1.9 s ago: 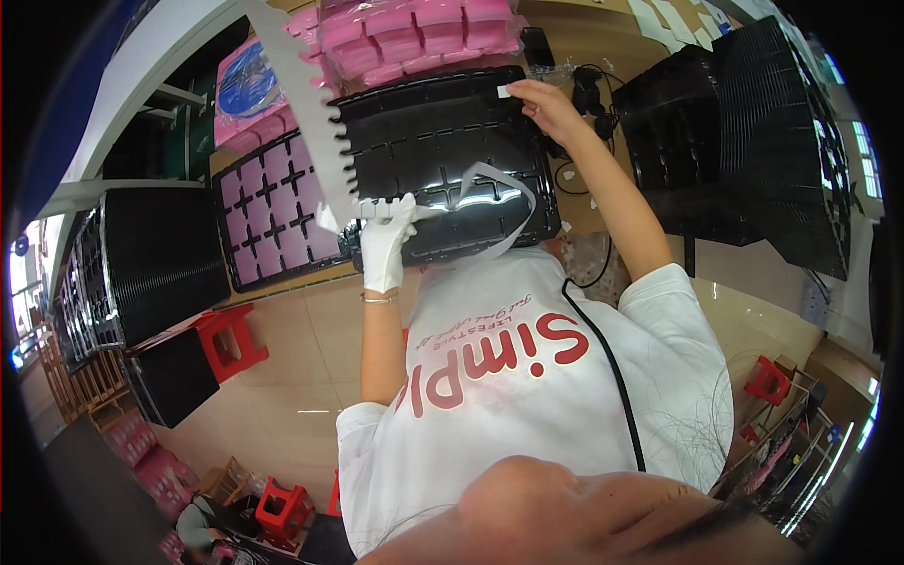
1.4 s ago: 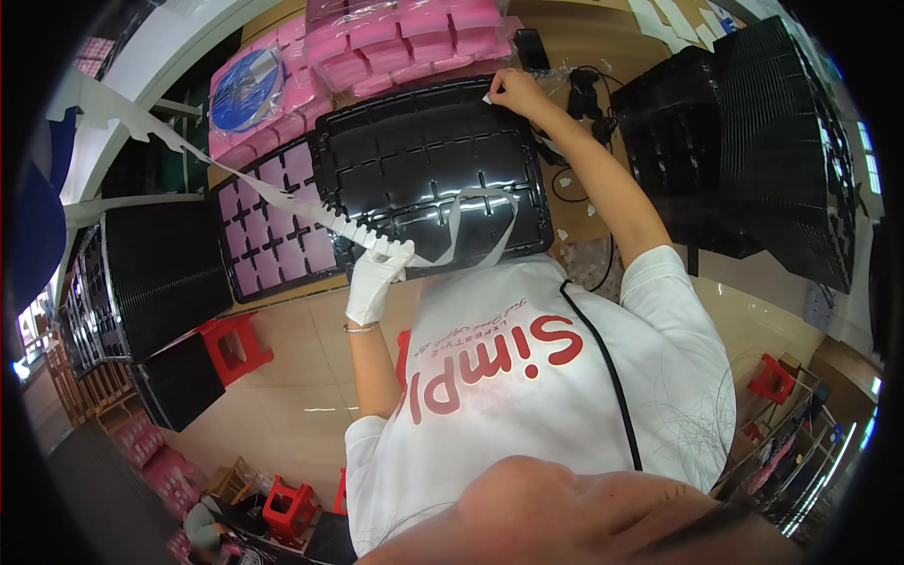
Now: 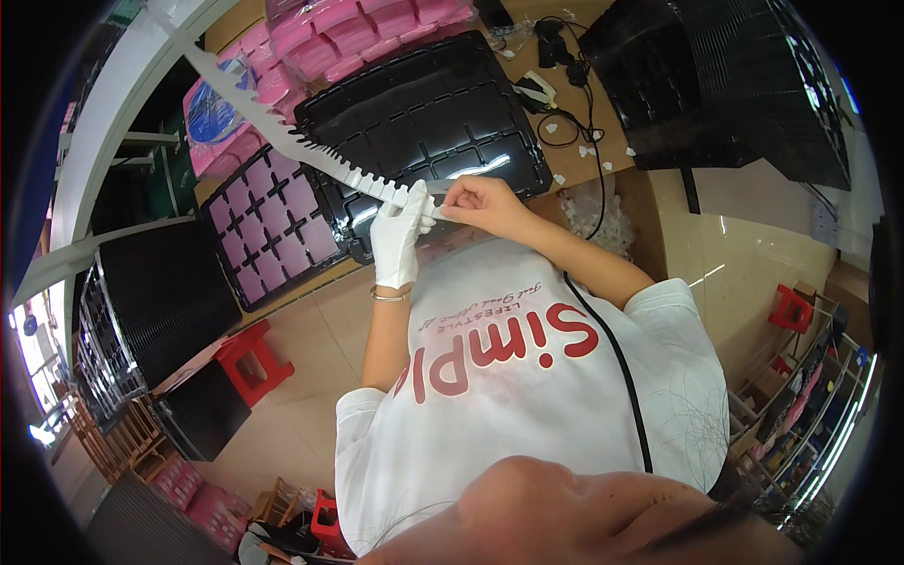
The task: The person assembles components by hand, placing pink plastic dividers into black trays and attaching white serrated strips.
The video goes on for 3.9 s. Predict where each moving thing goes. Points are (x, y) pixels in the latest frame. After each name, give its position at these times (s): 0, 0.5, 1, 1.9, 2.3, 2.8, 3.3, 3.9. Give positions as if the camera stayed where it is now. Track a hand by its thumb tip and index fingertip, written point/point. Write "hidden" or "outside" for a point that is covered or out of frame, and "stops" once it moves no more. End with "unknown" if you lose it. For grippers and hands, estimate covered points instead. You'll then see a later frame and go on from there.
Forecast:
white serrated adhesive strip: (322, 160) (336, 154) (338, 150) (331, 159) (334, 184) (220, 172) (324, 154) (324, 154)
pink foam divider sheet: hidden hidden hidden hidden hidden hidden (357, 12) (374, 39)
left hand: (419, 187)/(423, 195) (427, 198)/(425, 207) (429, 201)/(429, 208) (410, 223)/(411, 219) (354, 273)/(372, 274) (393, 286)/(391, 277) (337, 290)/(326, 288) (249, 111)/(302, 99)
right hand: (447, 213)/(451, 208) (515, 167)/(520, 164) (519, 166)/(526, 158) (559, 175)/(561, 172) (637, 207)/(642, 207) (488, 60)/(486, 51) outside (444, 47)/(460, 16)

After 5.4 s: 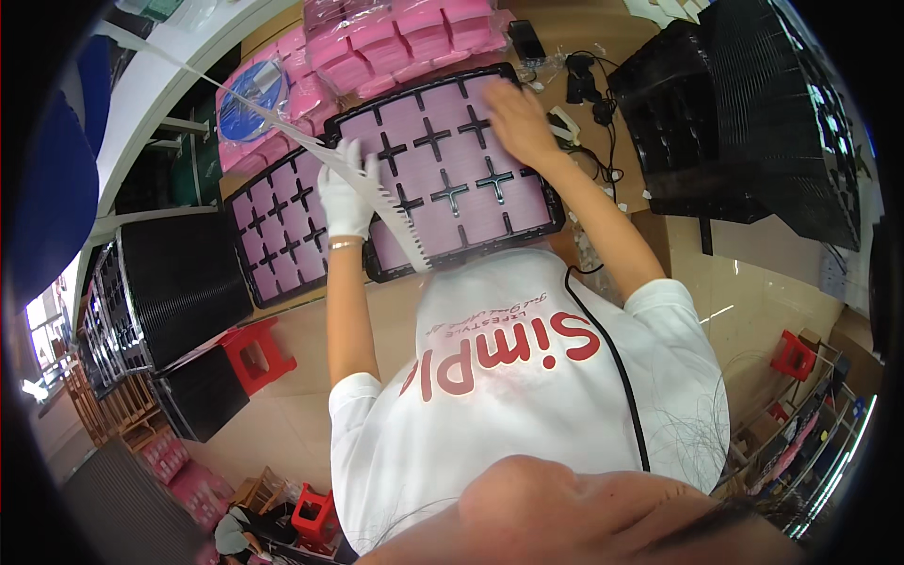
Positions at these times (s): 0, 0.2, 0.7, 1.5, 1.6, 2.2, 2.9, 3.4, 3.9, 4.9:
white serrated adhesive strip: (346, 169) (346, 169) (346, 169) (346, 169) (346, 169) (346, 169) (346, 169) (422, 150) (333, 163) (369, 156)
black plastic tray: (445, 167) (445, 167) (440, 164) (360, 171) (327, 174) (292, 223) stops
pink foam divider sheet: (445, 167) (443, 169) (441, 164) (362, 170) (328, 173) (293, 223) stops
left hand: (368, 161)/(351, 142) (376, 158)/(357, 137) (398, 276)/(393, 257) (306, 247)/(294, 245) (279, 256)/(266, 254) (270, 260)/(255, 262) (402, 227)/(400, 214) (450, 251)/(445, 236) (398, 226)/(398, 233) (362, 224)/(365, 226)
right hand: (493, 113)/(489, 89) (487, 118)/(483, 93) (550, 227)/(535, 208) (556, 188)/(569, 157) (557, 187)/(569, 156) (559, 195)/(566, 167) (464, 205)/(458, 200) (460, 209)/(449, 221) (423, 244)/(425, 239) (365, 130)/(367, 125)

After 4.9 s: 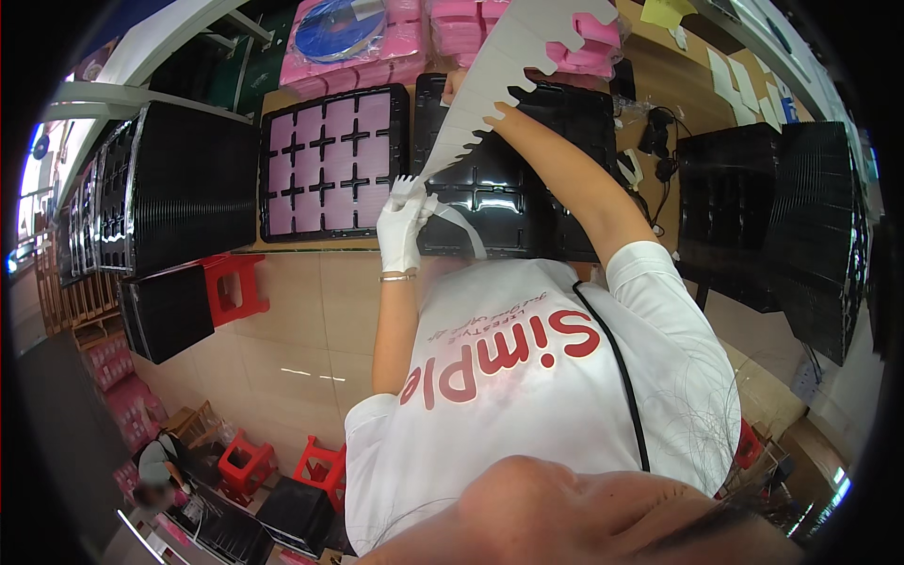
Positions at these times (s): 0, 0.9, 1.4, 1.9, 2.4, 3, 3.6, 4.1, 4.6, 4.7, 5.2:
white serrated adhesive strip: (459, 124) (444, 154) (451, 160) (464, 161) (466, 116) (457, 120) (465, 113) (499, 122) (505, 123) (503, 122) (450, 121)
left hand: (420, 187)/(420, 191) (415, 221)/(417, 223) (413, 228)/(411, 232) (436, 213)/(435, 211) (482, 181)/(482, 182) (499, 182)/(498, 185) (499, 183)/(498, 191) (512, 192)/(506, 202) (519, 201)/(511, 209) (519, 202)/(511, 208) (477, 216)/(469, 220)
right hand: (445, 98)/(449, 93) (445, 239)/(446, 233) (442, 208)/(445, 203) (458, 218)/(456, 215) (502, 209)/(508, 206) (575, 107)/(581, 104) (564, 178)/(562, 172) (520, 230)/(525, 224) (578, 227)/(582, 222) (578, 226)/(582, 222) (642, 284)/(646, 282)

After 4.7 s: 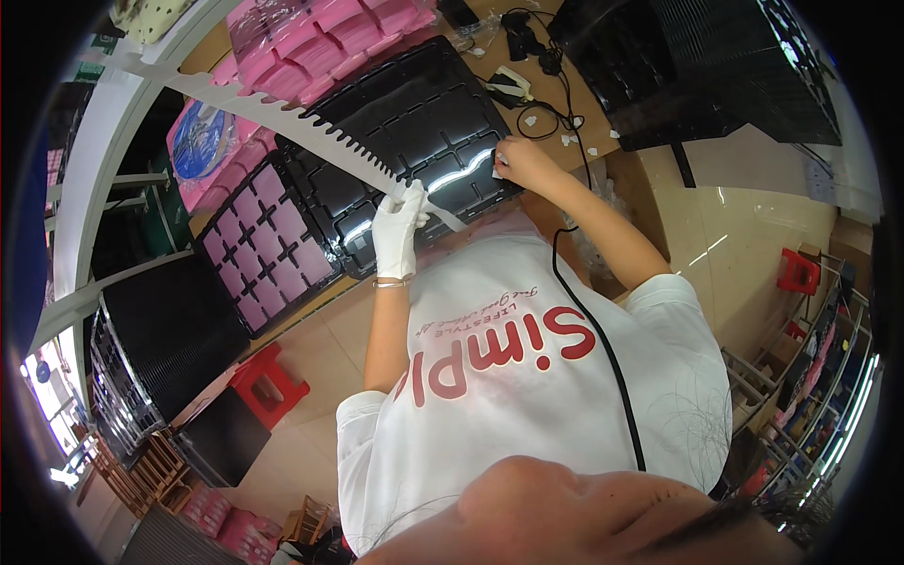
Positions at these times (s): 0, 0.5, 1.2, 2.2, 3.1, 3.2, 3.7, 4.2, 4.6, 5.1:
white serrated adhesive strip: (318, 141) (278, 168) (279, 160) (277, 147) stops
black plastic tray: (403, 148) (403, 148) (403, 148) (403, 148) (403, 148) (403, 148) (403, 148) (403, 148) (399, 150) (330, 176)
pink foam divider sheet: hidden hidden (321, 31) (335, 72) (401, 153) (400, 154) (400, 151) (403, 152) (400, 151) (331, 176)
left hand: (416, 182)/(417, 192) (389, 218)/(388, 225) (409, 244)/(404, 245) (337, 102)/(324, 85) (353, 234)/(355, 256) (356, 236)/(356, 257) (314, 203)/(294, 203) (338, 175)/(314, 158) (362, 258)/(349, 253) (263, 272)/(256, 275)
right hand: (497, 165)/(499, 159) (600, 179)/(603, 175) (354, 28)/(349, 19) (396, 76)/(393, 56) (496, 161)/(501, 155) (498, 160)/(504, 155) (499, 102)/(504, 76) (462, 100)/(452, 75) (516, 165)/(510, 139) (528, 133)/(529, 107)

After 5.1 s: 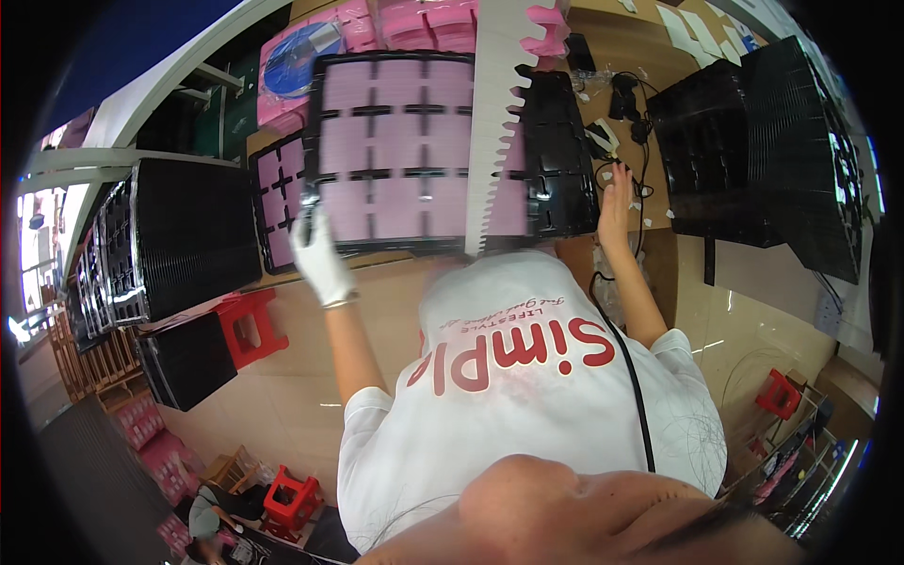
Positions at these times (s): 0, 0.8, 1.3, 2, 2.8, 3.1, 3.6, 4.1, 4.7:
white serrated adhesive strip: (490, 120) (490, 120) (490, 120) (428, 119) (365, 137) (362, 143) (324, 190) (406, 165) (407, 152)
black plastic tray: (417, 151) (318, 192) stops
pink foam divider sheet: (417, 151) (318, 192) stops
left hand: (319, 212)/(306, 214) (382, 215)/(363, 191) (395, 222)/(378, 225) (428, 199)/(429, 204) (372, 213)/(372, 212) (378, 208)/(377, 207) (413, 226)/(413, 229) (415, 224)/(419, 222) (418, 204)/(417, 204)
right hand: (606, 185)/(612, 163) (597, 192)/(602, 173) (569, 180)/(568, 162) (460, 223)/(462, 218) (410, 107)/(408, 105) (415, 218)/(412, 218) (456, 235)/(444, 230) (447, 233)/(439, 223) (442, 225)/(438, 216)

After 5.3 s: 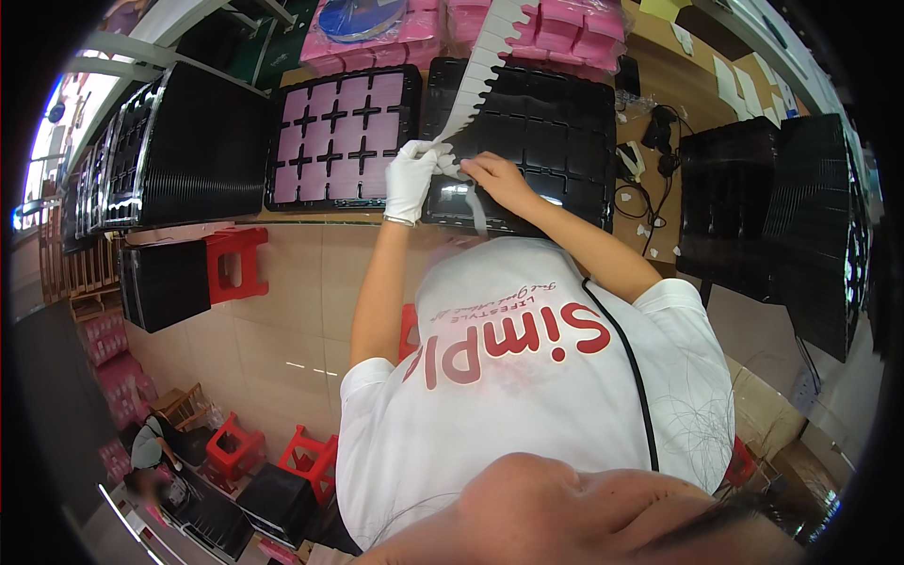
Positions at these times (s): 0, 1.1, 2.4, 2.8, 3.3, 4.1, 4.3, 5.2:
white serrated adhesive strip: (470, 92) (455, 86) (418, 81) (407, 84) (457, 98) (449, 91) (452, 75) (227, 217)
left hand: (437, 150)/(439, 147) (409, 148)/(409, 148) (483, 132)/(479, 144) (483, 136)/(476, 149) (525, 153)/(520, 155) (520, 177)/(513, 185) (521, 180)/(512, 187) (423, 254)/(417, 261)
right hand: (459, 176)/(462, 176) (458, 84)/(461, 79) (584, 102)/(586, 100) (578, 111)/(583, 110) (533, 166)/(531, 165) (583, 205)/(590, 205) (585, 203)/(591, 203) (642, 259)/(641, 266)

